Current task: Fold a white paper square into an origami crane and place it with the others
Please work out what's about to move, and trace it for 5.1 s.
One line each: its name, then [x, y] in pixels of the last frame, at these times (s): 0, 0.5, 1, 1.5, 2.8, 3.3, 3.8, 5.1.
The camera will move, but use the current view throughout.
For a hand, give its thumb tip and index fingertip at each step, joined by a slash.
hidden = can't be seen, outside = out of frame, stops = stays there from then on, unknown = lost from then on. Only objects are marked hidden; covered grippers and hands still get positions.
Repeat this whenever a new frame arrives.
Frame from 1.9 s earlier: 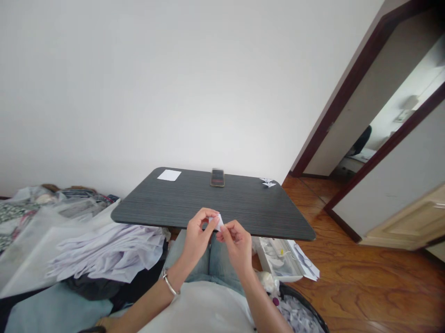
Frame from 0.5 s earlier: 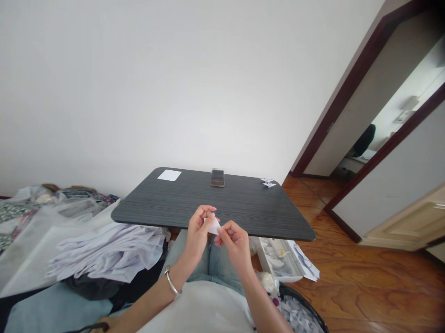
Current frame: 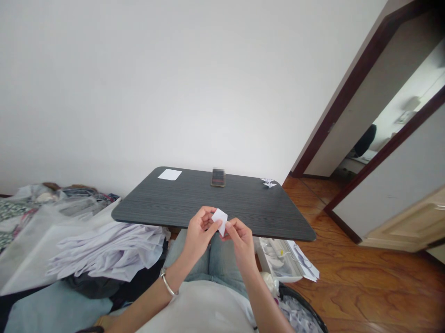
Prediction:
white folded origami paper: [220, 221] [225, 225] [228, 220] [230, 219] [227, 219] [222, 220] [226, 219] [220, 220]
left hand: [223, 221]/[218, 214] [229, 227]/[225, 216] [228, 226]/[228, 210] [229, 228]/[228, 211] [220, 221]/[224, 209] [225, 226]/[224, 207] [220, 225]/[216, 203] [222, 227]/[218, 204]
right hand: [226, 223]/[224, 232] [231, 222]/[233, 235] [231, 220]/[232, 230] [234, 220]/[235, 234] [231, 222]/[231, 233] [228, 223]/[230, 235] [230, 221]/[231, 232] [223, 226]/[225, 236]

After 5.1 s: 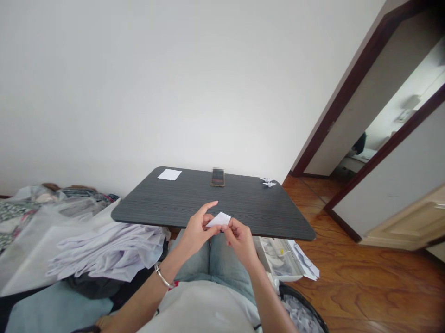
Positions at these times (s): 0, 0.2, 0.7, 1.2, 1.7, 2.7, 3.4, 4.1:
left hand: [222, 227]/[218, 203] [221, 228]/[216, 202] [216, 229]/[212, 200] [220, 225]/[220, 212] [221, 229]/[220, 211] [217, 221]/[220, 217] [220, 225]/[223, 215] [223, 225]/[224, 218]
right hand: [223, 226]/[225, 236] [223, 227]/[224, 236] [227, 223]/[226, 231] [219, 227]/[221, 234] [222, 225]/[225, 234] [224, 224]/[225, 220] [230, 220]/[231, 229] [228, 221]/[230, 230]

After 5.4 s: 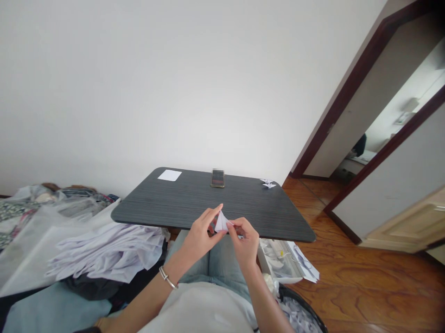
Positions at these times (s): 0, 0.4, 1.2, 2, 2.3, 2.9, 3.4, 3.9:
white folded origami paper: [221, 222] [222, 221] [221, 223] [220, 225] [221, 225] [217, 234] [219, 233] [226, 224]
left hand: [223, 231]/[223, 205] [223, 227]/[223, 205] [218, 217]/[219, 212] [219, 218]/[216, 220] [219, 217]/[216, 223] [223, 220]/[221, 225] [219, 215]/[225, 221] [225, 236]/[225, 215]
right hand: [230, 224]/[227, 227] [232, 224]/[228, 225] [231, 222]/[231, 229] [230, 223]/[229, 229] [231, 223]/[230, 226] [219, 245]/[222, 241] [219, 242]/[217, 244] [225, 232]/[220, 232]

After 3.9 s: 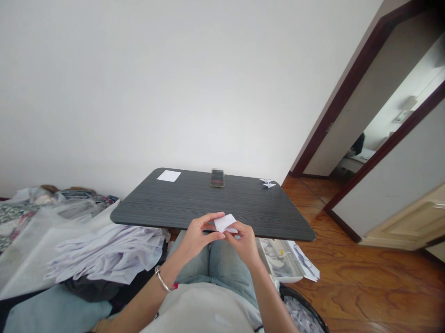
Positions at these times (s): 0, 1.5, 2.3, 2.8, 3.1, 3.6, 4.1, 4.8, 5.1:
white folded origami paper: [225, 224] [215, 222] [217, 224] [221, 222] stops
left hand: [225, 236]/[225, 215] [216, 222]/[221, 219] [212, 217]/[216, 221] [213, 223]/[222, 227] [216, 224]/[227, 226] [225, 226]/[226, 215] [222, 224]/[225, 215] stops
right hand: [224, 232]/[219, 232] [221, 233]/[214, 236] [224, 230]/[220, 215] [223, 226]/[224, 213] [221, 226]/[225, 211] [227, 227]/[224, 214] [228, 227]/[225, 217] stops

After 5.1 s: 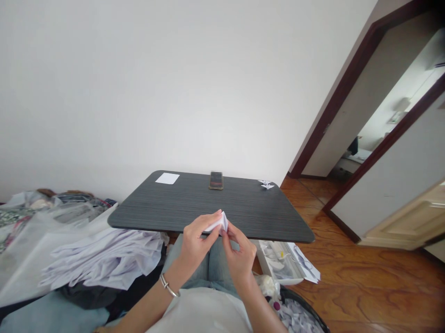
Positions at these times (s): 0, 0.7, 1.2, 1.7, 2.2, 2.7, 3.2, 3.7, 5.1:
white folded origami paper: [220, 223] [227, 222] [225, 220] [224, 224] [222, 223] [222, 222] [218, 235] [218, 239] [218, 222]
left hand: [217, 227]/[223, 217] [217, 227]/[224, 218] [223, 227]/[228, 228] [222, 236]/[220, 227] [221, 236]/[223, 235] [216, 234]/[222, 232] [214, 229]/[220, 229] [216, 228]/[219, 221] [216, 223]/[219, 212]
right hand: [226, 232]/[223, 222] [225, 229]/[221, 225] [226, 230]/[220, 228] [227, 227]/[225, 237] unknown

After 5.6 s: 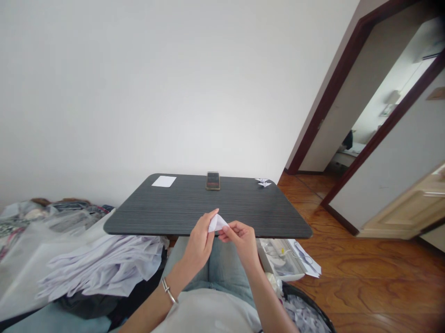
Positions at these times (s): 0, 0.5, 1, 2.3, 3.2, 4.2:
white folded origami paper: [217, 224] [215, 225] [212, 225] [214, 225] [218, 227] [209, 230]
left hand: [212, 228]/[218, 211] [208, 226]/[214, 210] [206, 227]/[213, 208] [209, 227]/[214, 208] [215, 229]/[221, 224] [212, 229]/[217, 231]
right hand: [223, 226]/[222, 230] [227, 222]/[220, 231] [218, 229]/[218, 238] [217, 228]/[216, 238] [219, 227]/[217, 228] [222, 233]/[220, 235]

